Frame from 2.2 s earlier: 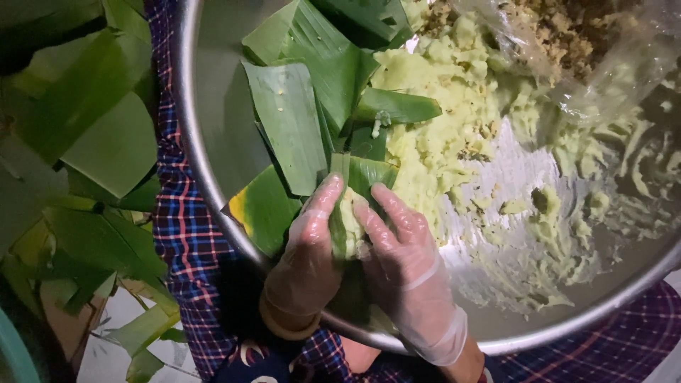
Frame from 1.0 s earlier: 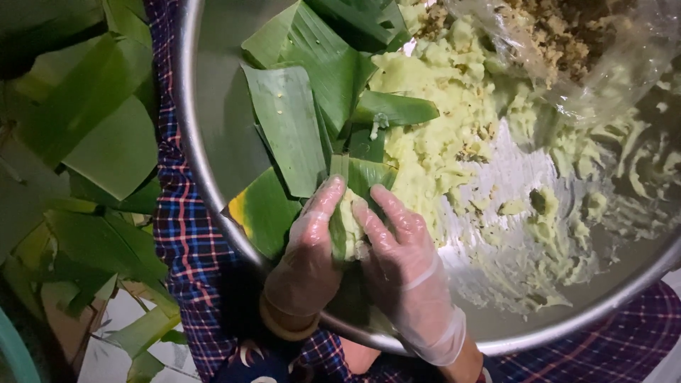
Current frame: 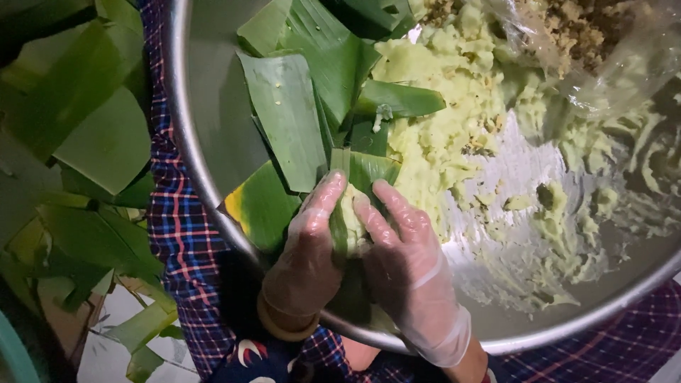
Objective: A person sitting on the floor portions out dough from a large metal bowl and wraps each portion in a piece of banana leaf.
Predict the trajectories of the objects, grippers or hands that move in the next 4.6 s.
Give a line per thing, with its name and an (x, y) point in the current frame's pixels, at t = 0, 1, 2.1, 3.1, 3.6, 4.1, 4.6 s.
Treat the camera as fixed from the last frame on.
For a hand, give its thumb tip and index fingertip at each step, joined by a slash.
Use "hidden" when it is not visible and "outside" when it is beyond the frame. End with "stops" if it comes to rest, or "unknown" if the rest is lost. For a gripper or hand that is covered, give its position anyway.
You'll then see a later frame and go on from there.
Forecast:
left hand: (347, 226)/(336, 192) (339, 225)/(338, 191) (346, 232)/(338, 190) (351, 228)/(339, 190) (350, 230)/(336, 190) (357, 242)/(339, 189) (364, 243)/(339, 189)

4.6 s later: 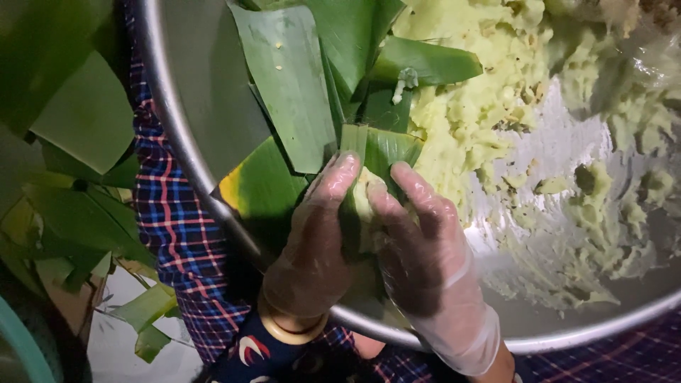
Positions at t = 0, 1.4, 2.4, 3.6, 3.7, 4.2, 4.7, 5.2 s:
left hand: (381, 230)/(354, 170) (373, 220)/(355, 172) (371, 221)/(354, 171) (386, 232)/(352, 169) (387, 239)/(353, 171) (387, 238)/(355, 169) (377, 213)/(354, 168) (386, 222)/(353, 168)
right hand: (386, 231)/(374, 196) (384, 228)/(376, 199) (387, 232)/(374, 194) (387, 229)/(374, 196) (386, 220)/(372, 198) (380, 218)/(375, 190) (381, 227)/(373, 198) (385, 227)/(373, 197)

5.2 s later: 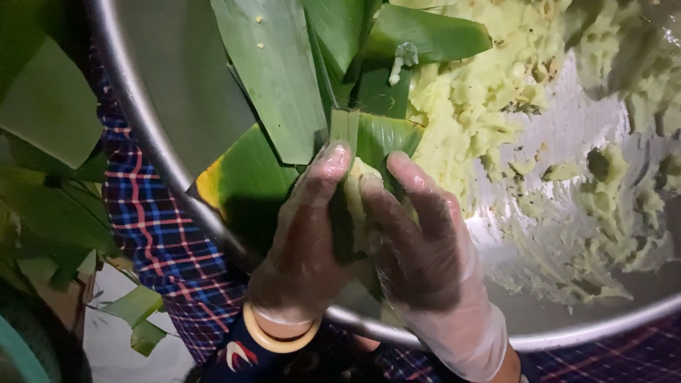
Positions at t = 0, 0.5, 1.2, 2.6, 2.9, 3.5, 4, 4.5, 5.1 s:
banana leaf wrapper: (368, 183) (370, 179) (369, 177) (397, 193) (410, 199) (388, 201) (382, 244) (394, 218) (418, 178)
pale green dough portion: (359, 200) (360, 196) (359, 196) (373, 205) (392, 200) (366, 202) (365, 207) (369, 201) (409, 159)
left hand: (384, 218)/(346, 162) (366, 207)/(345, 160) (348, 166)/(365, 191) (386, 250)/(377, 171) (372, 233)/(376, 168) (359, 273)/(343, 162) (307, 277)/(327, 202) (392, 261)/(320, 164) (402, 155)/(410, 106)
right hand: (382, 224)/(369, 192) (383, 230)/(370, 185) (366, 232)/(365, 189) (382, 237)/(389, 193) (410, 212)/(405, 158) (381, 253)/(352, 175) (397, 222)/(370, 138) (429, 237)/(473, 134) (396, 206)/(382, 161)

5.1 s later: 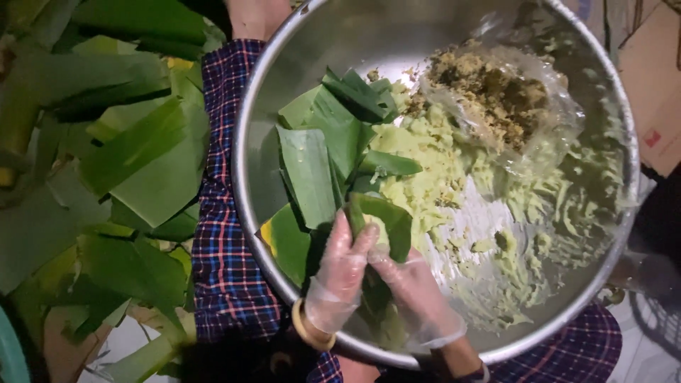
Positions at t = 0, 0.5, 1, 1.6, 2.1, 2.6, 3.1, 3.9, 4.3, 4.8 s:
banana leaf wrapper: (381, 245) (367, 257) (345, 255) (344, 254) (240, 283) hidden hidden hidden hidden hidden
large glossy banana leaf piece: (328, 126) (328, 126) (328, 126) (328, 126) (328, 126) (328, 126) (356, 160) (371, 169) stops
left hand: (372, 233)/(374, 209) (355, 216)/(383, 221) (349, 222)/(383, 221) (336, 211)/(365, 227) (242, 256)/(238, 256) (68, 237)/(53, 204) (356, 131)/(341, 128) (391, 131)/(369, 68) (387, 225)/(406, 203) (399, 236)/(416, 218)
right hand: (371, 252)/(361, 238) (379, 251)/(374, 250) (359, 246)/(354, 223) (341, 260)/(341, 226) (355, 268)/(341, 241) (409, 229)/(397, 212) (438, 244)/(418, 222) (450, 219)/(455, 223) (454, 200)/(440, 179) (425, 300)/(440, 313)

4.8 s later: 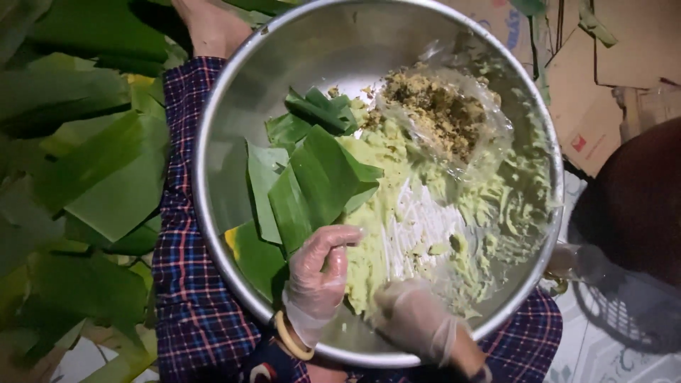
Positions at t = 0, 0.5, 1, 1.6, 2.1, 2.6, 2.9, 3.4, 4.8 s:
pale green dough portion: (379, 298) (362, 284) (346, 277) (346, 271) (357, 255) (342, 277) (357, 274) (359, 255) (347, 253)
left hand: (343, 251)/(355, 233) (350, 252)/(371, 232) (355, 279)/(352, 249) (329, 256)/(341, 236) (366, 266)/(384, 255) (350, 267)/(360, 259) (372, 282)/(376, 244) (347, 241)/(362, 227) (322, 240)/(338, 224)
right hand: (376, 311)/(389, 322) (373, 304)/(367, 246) (370, 340)/(359, 332) (348, 286)/(342, 245) (365, 276)/(353, 256) (461, 153)/(450, 146) (457, 149)/(441, 141) (449, 162)/(451, 149) (442, 183)/(449, 150)

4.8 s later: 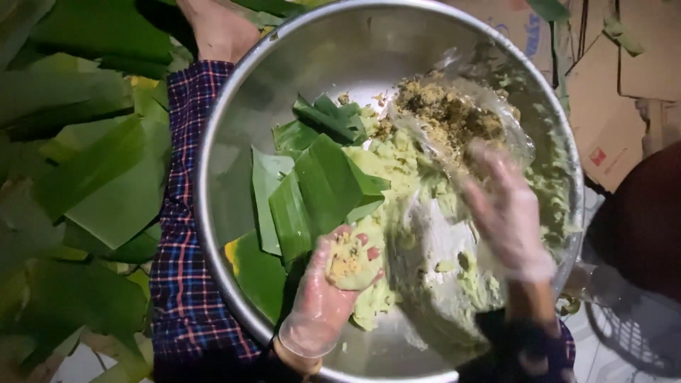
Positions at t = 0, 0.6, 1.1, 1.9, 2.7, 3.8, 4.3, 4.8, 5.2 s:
pale green dough portion: (353, 262) (371, 269) (352, 281) (339, 276) (396, 305) (410, 276) (411, 280) (439, 277) (442, 275)
large glossy banana leaf piece: (317, 194) (317, 194) (317, 194) (317, 194) (317, 194) (317, 194) (358, 158) (402, 231) (374, 261)
small banana leaf strip: (365, 210) (365, 210) (365, 210) (365, 210) (365, 210) hidden (398, 173) stops
left hand: (328, 248)/(344, 231) (351, 264)/(361, 222) (335, 250)/(347, 233) (317, 264)/(339, 233) (284, 203)/(274, 164) (438, 192)/(448, 160) (380, 198)/(382, 164) (368, 248)/(381, 254) (366, 204)/(387, 174)
right hand: (455, 195)/(463, 161) (378, 261)/(390, 231) (351, 309)/(352, 271) (388, 301)/(411, 235) (400, 288)/(385, 247) (426, 260)/(420, 241) (425, 267)/(415, 243) (461, 269)/(458, 247) (463, 264)/(461, 244)

